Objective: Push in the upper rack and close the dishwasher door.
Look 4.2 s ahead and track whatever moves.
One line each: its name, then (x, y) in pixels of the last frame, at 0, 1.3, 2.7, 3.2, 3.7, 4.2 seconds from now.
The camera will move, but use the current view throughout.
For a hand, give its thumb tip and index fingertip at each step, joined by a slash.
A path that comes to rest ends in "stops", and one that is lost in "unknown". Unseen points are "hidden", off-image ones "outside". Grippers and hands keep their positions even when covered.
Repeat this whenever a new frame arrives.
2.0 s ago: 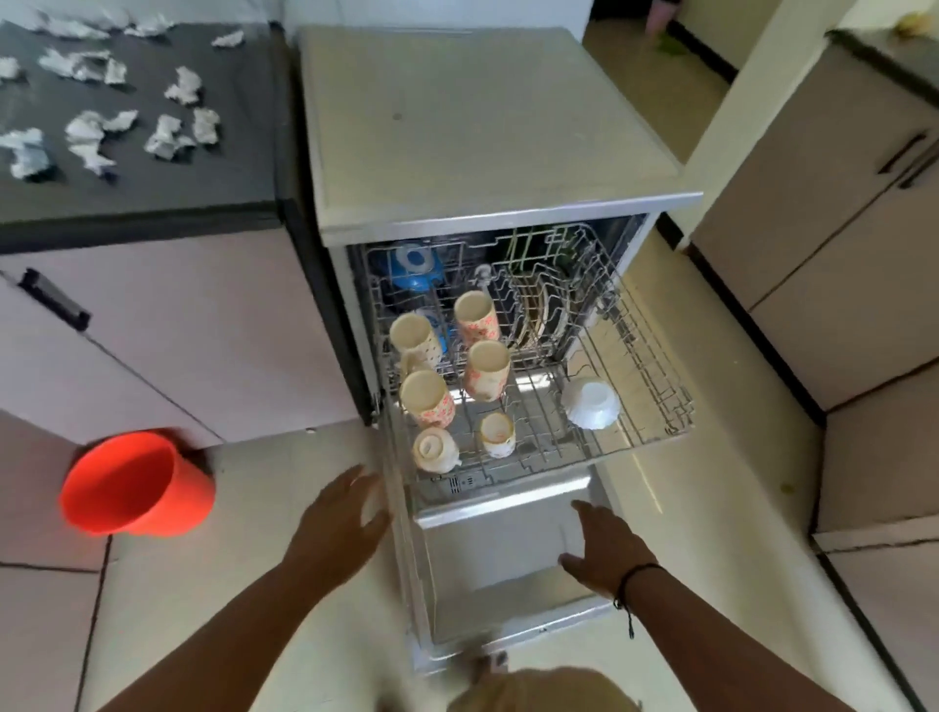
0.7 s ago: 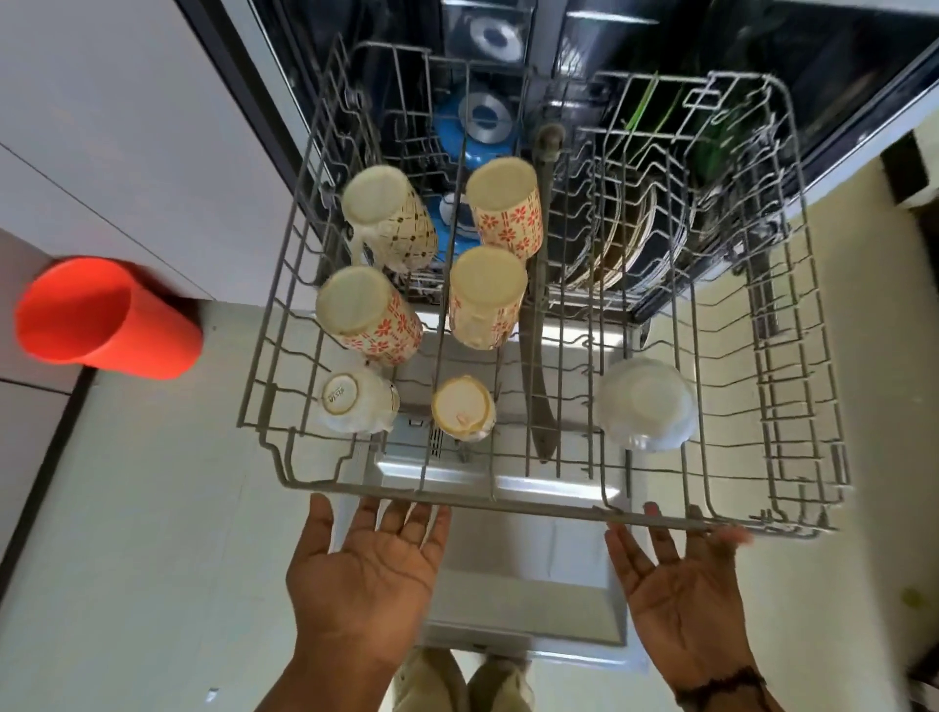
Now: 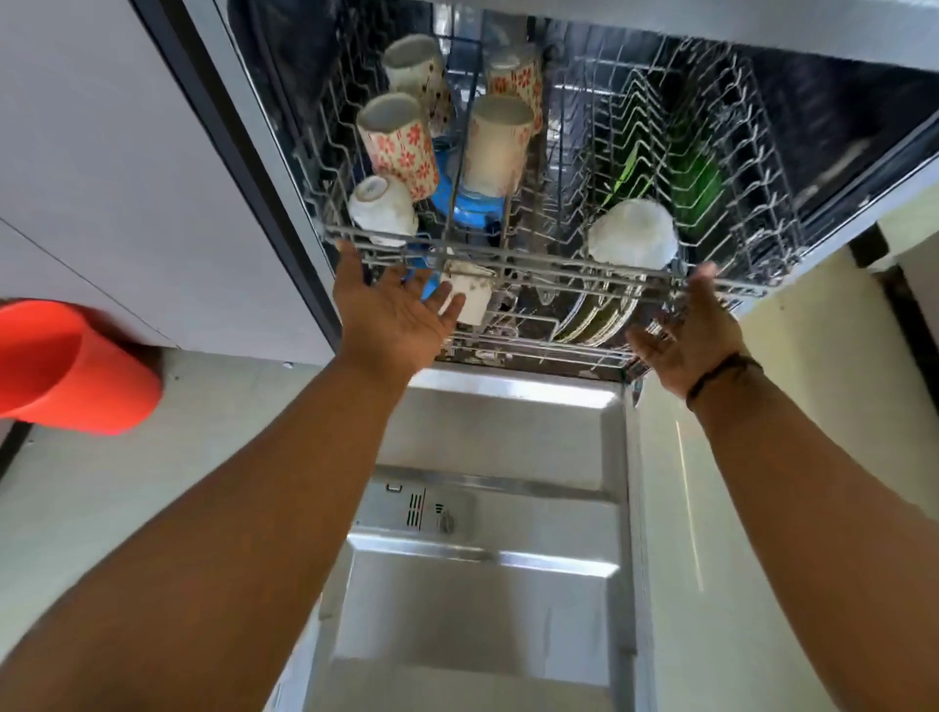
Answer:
upper wire dishwasher rack: (555, 173) (566, 170) (599, 174) (577, 169) (549, 150) (575, 161)
small white patterned cup: (468, 292) (451, 328) (510, 207) (506, 183) stops
left hand: (360, 238)/(425, 249) (468, 338)/(414, 323) (521, 220)/(506, 173) (469, 198)/(422, 127) (406, 232)/(342, 176) (403, 428)/(374, 368)
right hand: (700, 257)/(664, 276) (701, 248)/(672, 277) (701, 251)/(670, 275) (697, 257)/(679, 282) (686, 223)/(690, 255) (637, 380)/(614, 411)

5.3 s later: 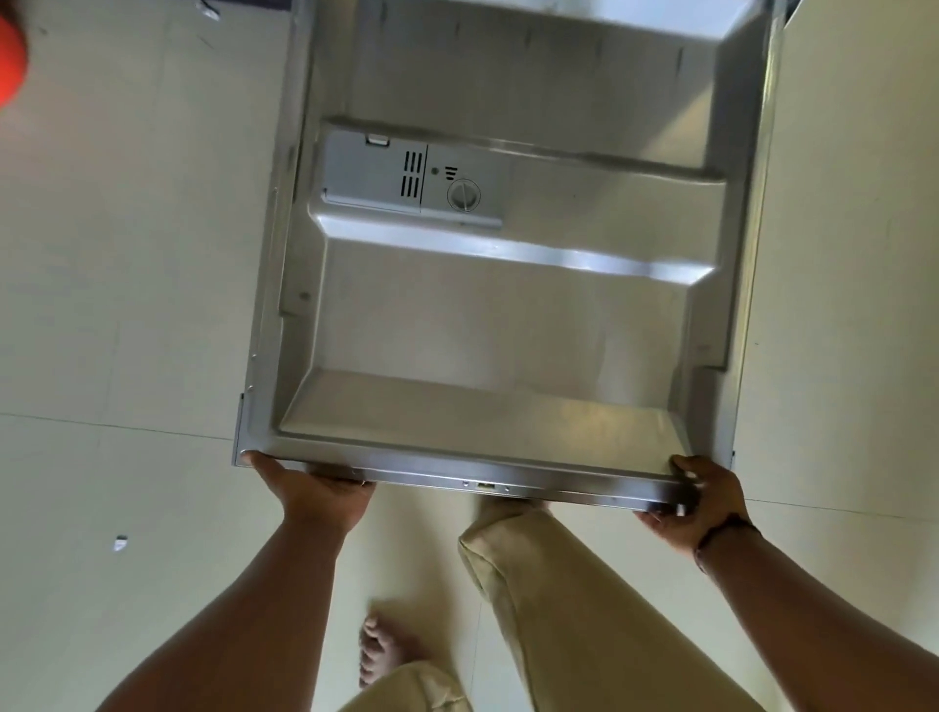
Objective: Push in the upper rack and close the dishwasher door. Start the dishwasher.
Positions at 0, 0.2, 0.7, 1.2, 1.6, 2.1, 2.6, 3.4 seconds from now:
steel dishwasher door: (506, 250) (510, 247) outside hidden hidden hidden hidden hidden
left hand: (252, 439)/(322, 420) (214, 452)/(307, 437) unknown
right hand: (667, 462)/(666, 464) (705, 473)/(696, 482) unknown

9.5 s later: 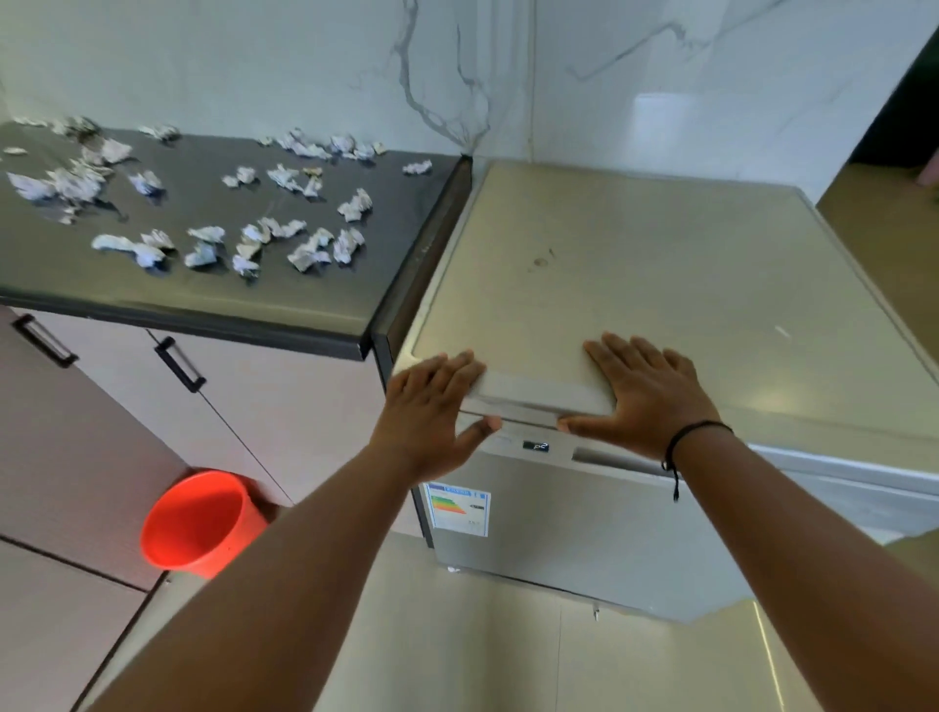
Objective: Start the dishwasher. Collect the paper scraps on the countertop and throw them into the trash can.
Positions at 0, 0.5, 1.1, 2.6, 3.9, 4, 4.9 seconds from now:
bunch of crumpled white paper scraps: (202, 247) (202, 247) (202, 247) (207, 252) (20, 461) (18, 490) (184, 522)
bunch of crumpled white paper scraps: (326, 250) (326, 250) (326, 250) (288, 291) (74, 431) (83, 490) (221, 521)
left hand: (495, 418)/(478, 360) (479, 425)/(484, 359) (238, 297)/(238, 259) (197, 223)/(177, 240) outside outside (123, 487)/(149, 512)
right hand: (565, 418)/(589, 338) (558, 423)/(608, 347) (327, 276)/(392, 247) (227, 248)/(246, 268) outside outside (187, 460)/(192, 488)

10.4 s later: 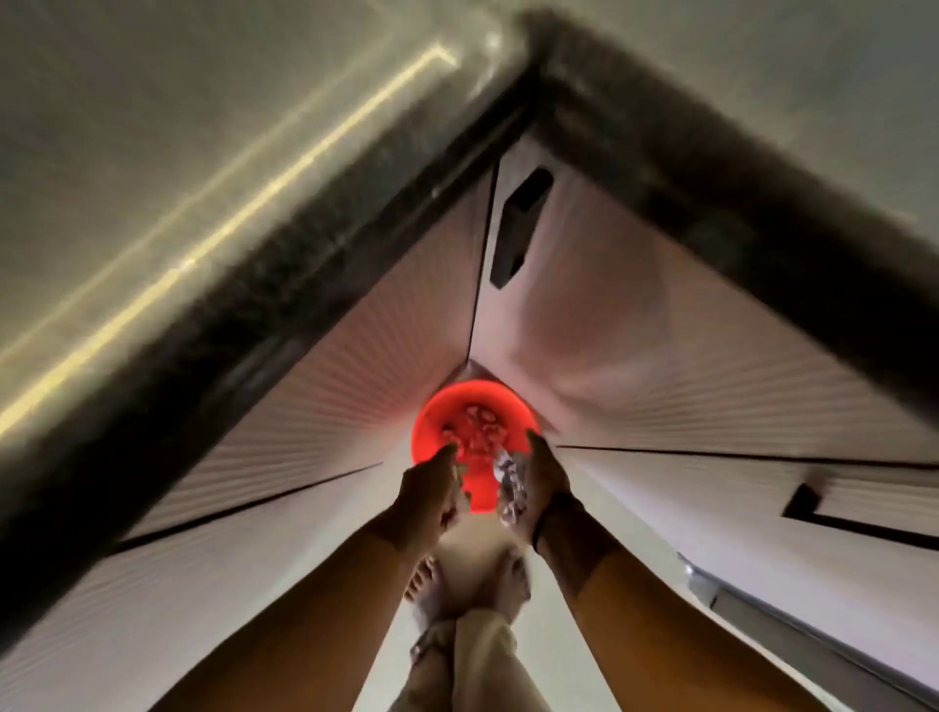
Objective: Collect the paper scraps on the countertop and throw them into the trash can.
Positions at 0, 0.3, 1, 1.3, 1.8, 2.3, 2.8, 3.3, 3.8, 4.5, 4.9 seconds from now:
handful of white paper scraps: (510, 435) (483, 441) hidden hidden hidden hidden hidden hidden hidden hidden hidden

